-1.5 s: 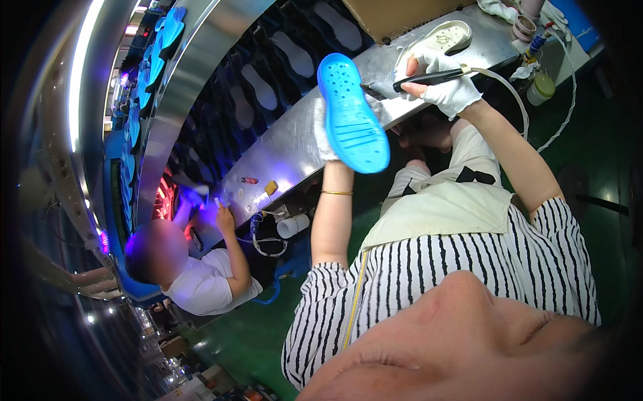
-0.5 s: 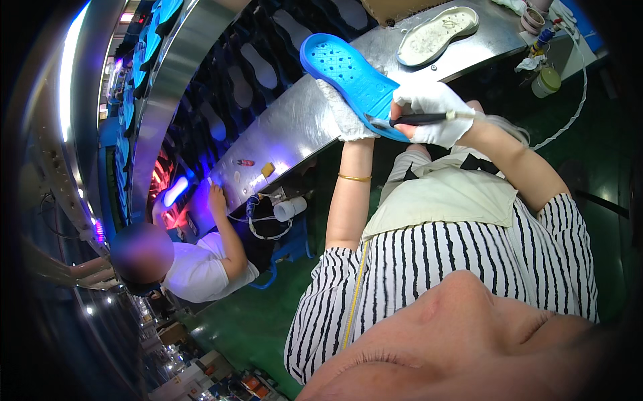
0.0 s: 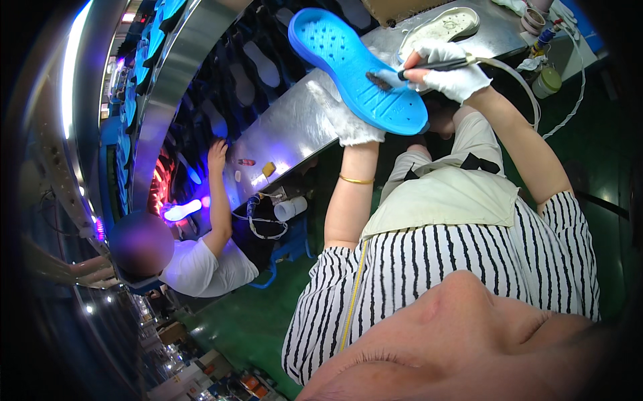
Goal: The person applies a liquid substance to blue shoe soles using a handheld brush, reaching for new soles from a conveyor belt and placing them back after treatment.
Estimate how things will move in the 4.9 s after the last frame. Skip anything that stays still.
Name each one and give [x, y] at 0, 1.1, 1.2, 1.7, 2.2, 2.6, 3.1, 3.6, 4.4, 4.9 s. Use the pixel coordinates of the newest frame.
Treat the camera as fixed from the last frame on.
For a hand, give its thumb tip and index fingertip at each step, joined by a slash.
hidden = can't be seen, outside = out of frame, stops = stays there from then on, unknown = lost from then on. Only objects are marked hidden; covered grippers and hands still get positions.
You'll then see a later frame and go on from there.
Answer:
black-handled brush with feed tube: [422, 69] [419, 88] [416, 105] [407, 102] [419, 85] [438, 68] [427, 74] [416, 25] [416, 37] [475, 34]
blue shoe sole: [357, 73] [342, 51] [338, 51] [359, 48] [397, 61] [394, 61] [368, 57] [381, 64] [365, 65] outside
left hand: [314, 86]/[344, 55] [298, 75]/[331, 34] [295, 67]/[331, 30] [311, 46]/[348, 38] [365, 41]/[383, 51] [356, 40]/[383, 50] [333, 70]/[364, 50] [346, 81]/[383, 60] [321, 77]/[367, 55] outside
right hand: [407, 76]/[407, 71] [402, 107]/[399, 98] [405, 118]/[402, 110] [403, 113]/[396, 107] [417, 99]/[411, 93] [434, 82]/[429, 76] [405, 91]/[405, 88] [396, 31]/[396, 26] [408, 55]/[403, 43] [460, 43]/[462, 32]

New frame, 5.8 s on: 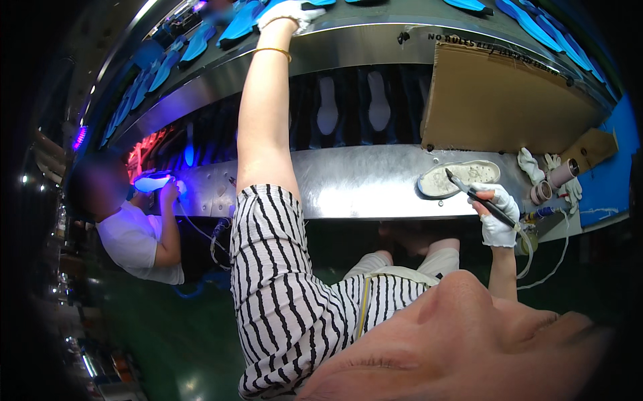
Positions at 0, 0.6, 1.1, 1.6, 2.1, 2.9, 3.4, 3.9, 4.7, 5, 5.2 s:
black-handled brush with feed tube: [482, 200] [465, 210] [463, 220] [427, 220] [416, 241] [417, 251] [424, 231] [416, 229] [433, 217] [445, 204] [440, 211]
blue shoe sole: hidden [260, 23] [369, 246] [405, 231] [385, 223] [373, 186] [357, 165] [405, 185] [390, 172] [351, 172] [378, 207]
left hand: [320, 12]/[306, 3] [202, 31]/[217, 18] [331, 169]/[391, 178] [369, 188]/[401, 176] [348, 182]/[384, 176] [342, 187]/[381, 179] [315, 181]/[385, 151] [391, 169]/[410, 158] [387, 141]/[398, 148] [326, 148]/[360, 140] [359, 188]/[393, 190]
right hand: [471, 204]/[476, 196] [457, 209]/[463, 203] [450, 219]/[460, 211] [415, 215]/[424, 206] [405, 244]/[410, 237] [407, 251]/[409, 246] [415, 234]/[417, 226] [409, 237]/[410, 232] [421, 222]/[422, 218] [430, 207]/[437, 199] [426, 210]/[434, 203]

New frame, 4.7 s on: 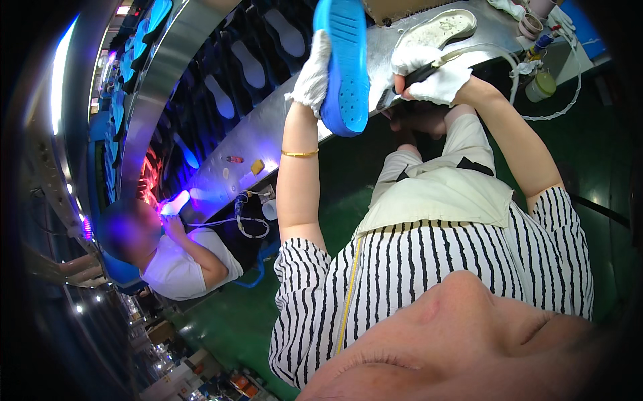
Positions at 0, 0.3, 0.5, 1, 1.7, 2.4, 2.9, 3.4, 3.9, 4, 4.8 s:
black-handled brush with feed tube: [412, 79] [416, 59] [418, 70] [410, 83] [399, 122] [407, 108] [402, 105] [413, 121] [398, 103] [402, 96] [431, 72]
blue shoe sole: [345, 60] [307, 82] [356, 100] [384, 101] [347, 86] [335, 61] [323, 56] [321, 56] [368, 54] [378, 61] [379, 66]
left hand: [316, 33]/[341, 35] [267, 76]/[299, 49] [326, 92]/[362, 76] [341, 87]/[370, 69] [301, 86]/[333, 61] [298, 85]/[332, 46] [283, 80]/[317, 36] [272, 71]/[320, 29] [323, 42]/[357, 46] [337, 44]/[363, 52] [336, 49]/[370, 55]
right hand: [402, 91]/[401, 86] [402, 70]/[404, 59] [401, 76]/[406, 66] [398, 92]/[398, 77] [397, 129]/[392, 116] [395, 117]/[397, 109] [394, 118]/[391, 109] [400, 132]/[398, 123] [396, 116]/[390, 111] [401, 115]/[394, 110] [425, 90]/[419, 82]

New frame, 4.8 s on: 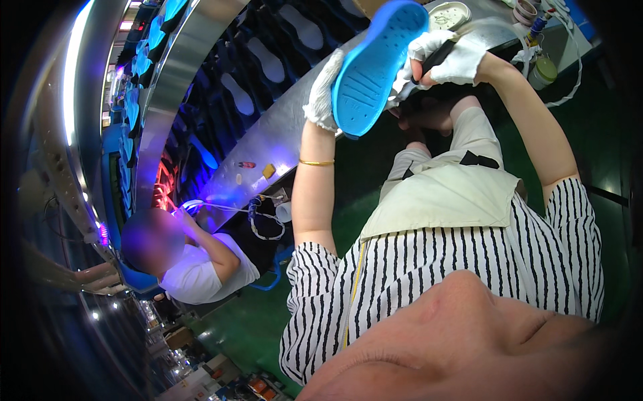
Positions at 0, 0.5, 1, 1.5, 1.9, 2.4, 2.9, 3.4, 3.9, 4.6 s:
black-handled brush with feed tube: [424, 67] [401, 72] [394, 40] [390, 68] [464, 39] [447, 42] [431, 46] [444, 59] [440, 69] [385, 83]
blue shoe sole: [375, 65] [348, 63] [370, 66] [350, 57] outside hidden hidden hidden hidden hidden
blue shoe sole: hidden hidden hidden hidden hidden hidden hidden [183, 62] [370, 130] [383, 108]
left hand: [331, 53]/[366, 56] [315, 81]/[343, 55] [334, 83]/[362, 59] [309, 71]/[351, 45] outside [194, 1]/outside [176, 24]/[159, 34] [102, 134]/[115, 98] [303, 105]/[365, 74] [319, 95]/[356, 66]
right hand: [420, 85]/[413, 78] [378, 87]/[383, 85] [370, 47]/[377, 41] [384, 69]/[378, 60] [453, 37]/[453, 31] [434, 47]/[434, 37] [418, 56]/[420, 47] [435, 65]/[436, 52] [421, 77]/[426, 65] [378, 95]/[378, 85]

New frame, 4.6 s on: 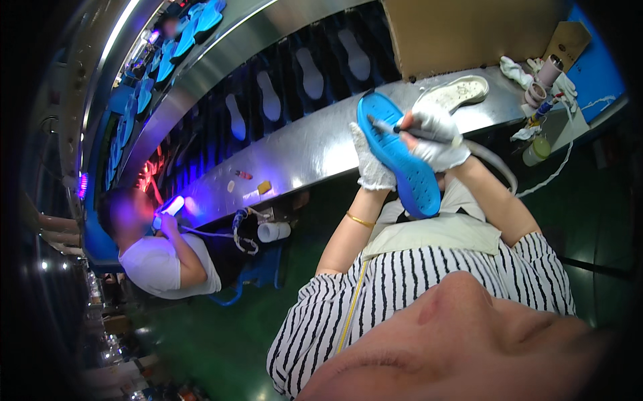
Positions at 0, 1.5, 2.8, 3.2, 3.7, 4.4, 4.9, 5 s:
black-handled brush with feed tube: [414, 132] [426, 140] [422, 134] [434, 110] [428, 108] [412, 154] [427, 131] [419, 156]
blue shoe sole: [399, 155] [343, 103] [383, 103] [343, 79] [397, 147] [378, 130] [384, 113] [379, 109]
left hand: [348, 127]/[385, 112] [315, 120]/[364, 81] [382, 77]/[390, 90] [304, 84]/[343, 68] [370, 132]/[400, 123] [341, 117]/[373, 104] [345, 122]/[379, 101] [341, 119]/[376, 98]
right hand: [404, 141]/[408, 132] [416, 147]/[414, 143] [417, 144]/[413, 139] [427, 125]/[428, 117] [414, 112]/[419, 105] [409, 161]/[407, 150] [415, 139]/[416, 131] [409, 162]/[411, 152]

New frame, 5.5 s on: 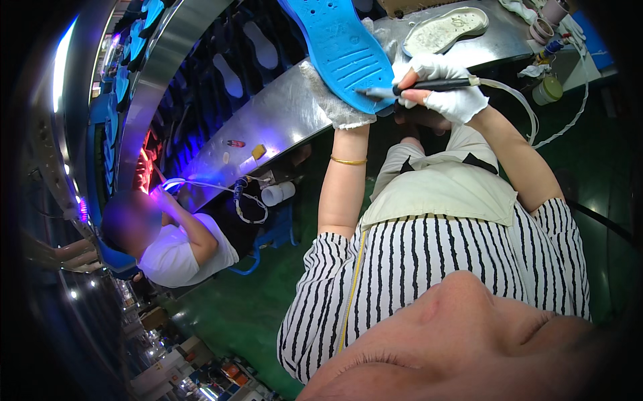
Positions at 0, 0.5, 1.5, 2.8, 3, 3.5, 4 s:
black-handled brush with feed tube: [419, 86] [424, 102] [434, 72] [425, 25] outside [425, 25] [486, 36]
blue shoe sole: [342, 45] [348, 40] [403, 50] [378, 49] [389, 48] [361, 28] outside
left hand: [300, 68]/[337, 27] [295, 48]/[338, 16] [374, 27]/[393, 38] [338, 54]/[371, 37] [344, 51]/[385, 37] [314, 29]/[357, 15] outside
right hand: [403, 104]/[402, 95] [410, 114]/[408, 107] [434, 88]/[428, 83] [405, 29]/[407, 27] [400, 6]/outside [423, 34]/[421, 24] [473, 46]/[483, 33]

